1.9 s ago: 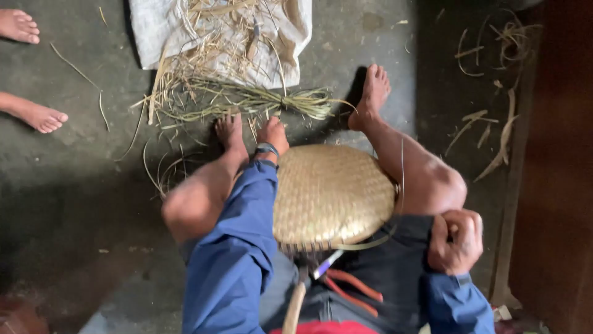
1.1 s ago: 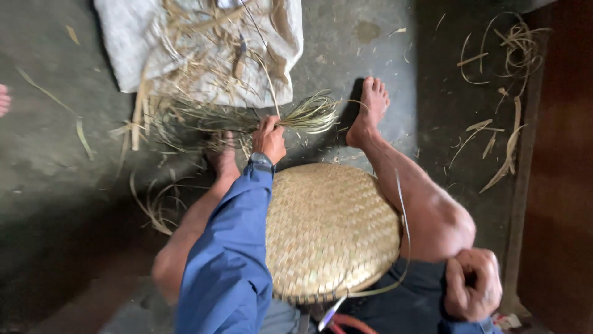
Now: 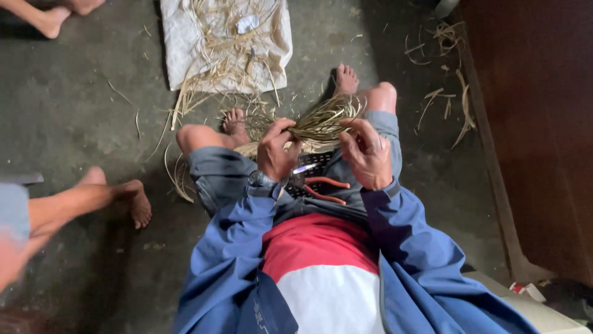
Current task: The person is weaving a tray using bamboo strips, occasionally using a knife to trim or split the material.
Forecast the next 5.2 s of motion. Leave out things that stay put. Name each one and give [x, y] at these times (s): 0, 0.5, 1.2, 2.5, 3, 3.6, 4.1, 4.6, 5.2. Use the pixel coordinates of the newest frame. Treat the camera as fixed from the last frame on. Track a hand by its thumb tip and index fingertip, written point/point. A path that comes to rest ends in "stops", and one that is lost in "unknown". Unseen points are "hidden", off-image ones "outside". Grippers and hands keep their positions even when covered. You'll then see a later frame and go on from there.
bundle of green bamboo strips: [306, 130] [313, 126] [299, 122] [275, 117] [273, 117] [274, 119] [274, 119] [257, 108] [192, 105]
single long bamboo strip: hidden hidden hidden hidden hidden hidden hidden [362, 142] [408, 113]
left hand: [298, 138]/[296, 142] [314, 144]/[307, 119] [306, 147]/[304, 130] [303, 144]/[310, 144] [299, 145]/[310, 143] [304, 145]/[307, 141] [307, 142]/[306, 141] [280, 126]/[284, 127] [193, 119]/[190, 110]
right hand: [340, 134]/[340, 124] [328, 141]/[325, 137] [341, 152]/[330, 146] [331, 145]/[341, 140] [334, 148]/[339, 149] [316, 175]/[322, 177] [318, 176]/[324, 177] [364, 157]/[371, 162] [528, 140]/[516, 143]

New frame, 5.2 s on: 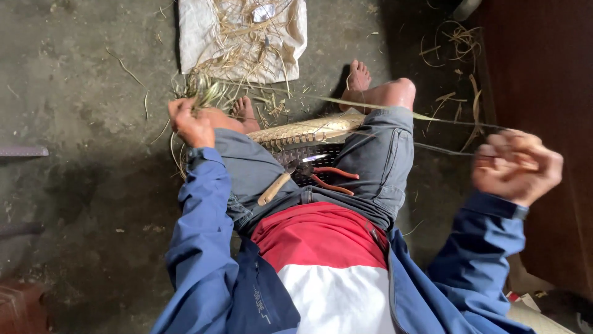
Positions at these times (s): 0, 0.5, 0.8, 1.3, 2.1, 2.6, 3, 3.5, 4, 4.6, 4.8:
bundle of green bamboo strips: [202, 95] [173, 97] [217, 78] [285, 99] stops
single long bamboo strip: [417, 116] [499, 113] [478, 99] [386, 80] [234, 105] [286, 128] [280, 142] [285, 137] [358, 118] [332, 113] [335, 117]
knife with wooden handle: [283, 179] [283, 179] [283, 179] [283, 179] [283, 179] [280, 184] [284, 188] [324, 185] [325, 169] stops
left hand: [202, 109]/[200, 100] [185, 105]/[179, 108] [226, 97]/[223, 92] [256, 120]/[260, 109] [229, 103]/[233, 98] [278, 158]/[275, 158] [274, 148]/[269, 148] [275, 145]/[271, 149] [295, 150]/[291, 156] [305, 159]/[305, 158] [304, 157]/[304, 157]
right hand: [534, 149]/[522, 151] [587, 166]/[589, 173] [463, 122]/[471, 115] [362, 114]/[363, 112] [312, 172]/[305, 164] [280, 182]/[282, 177] [279, 177]/[280, 178] [313, 183]/[306, 161] [317, 168]/[309, 152] [302, 149]/[300, 161] [306, 148]/[302, 160]

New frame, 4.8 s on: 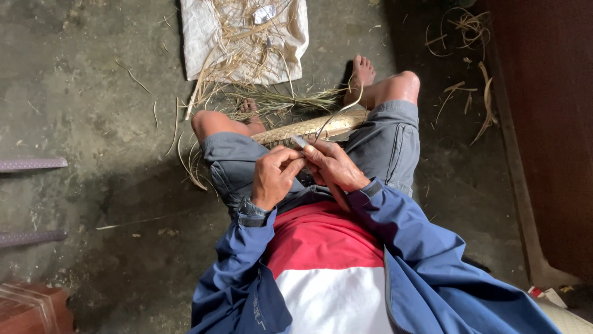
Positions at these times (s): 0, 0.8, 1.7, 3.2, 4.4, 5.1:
single long bamboo strip: [332, 116] [320, 137] [319, 110] [297, 146] [321, 142] [330, 128]
knife with wooden handle: [322, 173] [334, 174] [327, 169] [353, 157] [371, 155] [342, 176]
left hand: [303, 158]/[303, 158] [282, 163]/[281, 168] [289, 179]/[288, 171] [269, 167]/[275, 168] [291, 170]/[299, 162] [298, 168]/[302, 172]
right hand: [304, 149]/[302, 161] [317, 136]/[304, 139] [308, 145]/[293, 142] [338, 128]/[325, 119] [366, 118]/[361, 126] [318, 152]/[316, 149]

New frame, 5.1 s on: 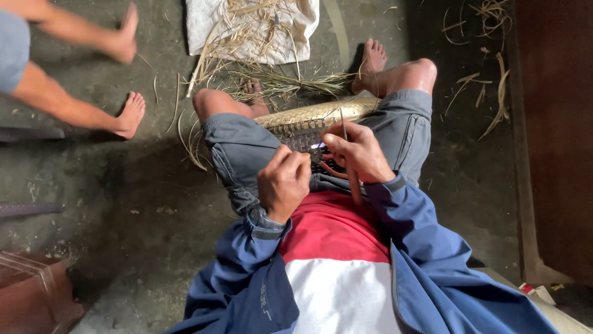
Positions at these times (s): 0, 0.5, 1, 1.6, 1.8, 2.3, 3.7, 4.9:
single long bamboo strip: [341, 116] [328, 110] [316, 107] [310, 104] [337, 114] [356, 121] [329, 129] [350, 117]
knife with wooden handle: [350, 167] [344, 165] [335, 167] [362, 167] [351, 171] [335, 172] [387, 154] [362, 168]
left hand: [305, 157]/[309, 160] [302, 156]/[303, 150] [298, 152]/[299, 153] [298, 151]/[300, 145] [302, 150]/[303, 145] [310, 155]/[313, 163] [200, 171]/[199, 173] [317, 150]/[314, 155]
right hand: [327, 140]/[325, 137] [329, 134]/[318, 138] [314, 159]/[306, 141] [350, 135]/[341, 125] [336, 145]/[326, 137] [313, 152]/[304, 147] [389, 102]/[367, 99] [349, 125]/[339, 116]

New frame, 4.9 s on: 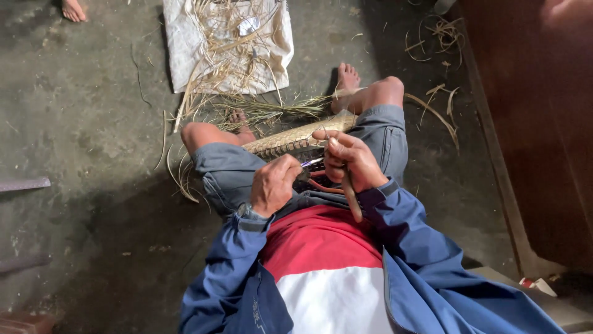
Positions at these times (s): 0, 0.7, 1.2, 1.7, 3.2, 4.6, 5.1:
single long bamboo strip: [327, 133] [312, 145] [319, 142] [332, 114] [378, 132] [365, 143] [336, 149]
knife with wooden handle: [345, 178] [379, 162] [379, 166] [350, 176] [364, 179] [406, 151] [442, 141]
left hand: [301, 167]/[299, 172] [238, 181]/[240, 186] [265, 162]/[267, 159] [296, 163]/[298, 164] [333, 156]/[340, 153] [292, 172]/[293, 175] [221, 178]/[221, 179]
right hand: [327, 140]/[318, 133] [384, 108]/[364, 101] [372, 126]/[366, 116] [338, 150]/[326, 134] [347, 163]/[338, 147] [399, 126]/[402, 129] [458, 109]/[455, 119]

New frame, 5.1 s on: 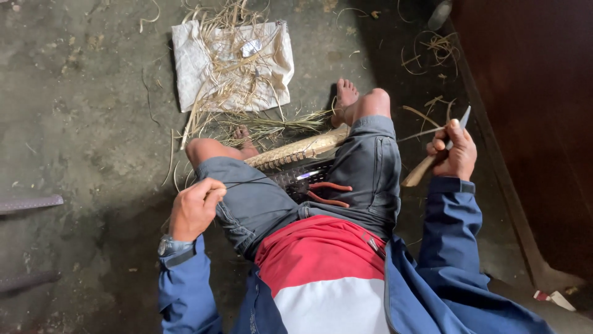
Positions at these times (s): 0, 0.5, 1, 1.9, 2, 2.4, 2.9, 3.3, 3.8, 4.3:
single long bamboo strip: [334, 160] [325, 148] [336, 98] [341, 129] [336, 131] [328, 132] [329, 133] [335, 129] [330, 130] [355, 125]
knife with wooden handle: [437, 150] [392, 161] [341, 181] [345, 178] [343, 182] [340, 198] [342, 197] [350, 191] [345, 199] [344, 198]
left hand: [223, 190]/[223, 191] [226, 148]/[224, 148] [308, 164]/[308, 158] [315, 175]/[316, 164] [311, 173]/[312, 161] [314, 174]/[313, 165] [316, 175]/[315, 164] [312, 178]/[311, 164] [315, 176]/[315, 163] [310, 173]/[312, 160]
right hand: [451, 119]/[448, 128] [397, 138]/[389, 133] [331, 163]/[324, 155] [343, 150]/[326, 145] [341, 160]/[326, 152] [327, 176]/[318, 155] [329, 175]/[319, 158] [339, 170]/[329, 148] [333, 176]/[321, 160] [331, 178]/[321, 158]

